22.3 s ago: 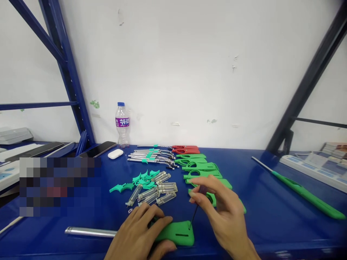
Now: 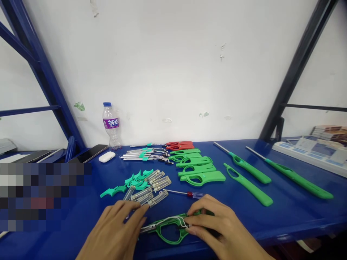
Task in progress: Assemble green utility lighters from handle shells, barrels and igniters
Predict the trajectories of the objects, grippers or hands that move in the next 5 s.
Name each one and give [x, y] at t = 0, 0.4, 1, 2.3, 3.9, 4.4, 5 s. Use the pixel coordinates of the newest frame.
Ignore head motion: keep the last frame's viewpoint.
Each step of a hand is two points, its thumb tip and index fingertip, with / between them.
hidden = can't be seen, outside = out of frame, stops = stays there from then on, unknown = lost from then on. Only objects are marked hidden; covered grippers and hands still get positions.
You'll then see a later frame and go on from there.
metal barrel with teal slider: [146, 228] [132, 235] [132, 235] hidden [118, 238] stops
teal plastic trigger: [120, 189] [120, 189] [118, 190] hidden [177, 229] stops
left hand: [134, 214]/[147, 205] [120, 203]/[125, 202] [114, 188]/[117, 191] unknown
right hand: [187, 228]/[181, 230] [187, 226]/[184, 230] [186, 226]/[183, 229] [188, 226]/[183, 230] [190, 228]/[187, 235] [191, 225]/[187, 236] [194, 224]/[191, 235]

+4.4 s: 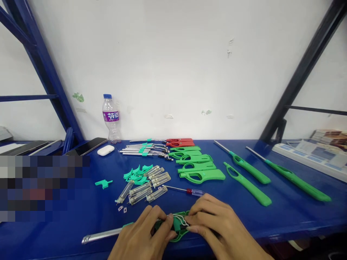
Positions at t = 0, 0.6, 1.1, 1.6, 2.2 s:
left hand: [167, 229]/[174, 221] [167, 227]/[173, 221] [166, 223]/[173, 225] stops

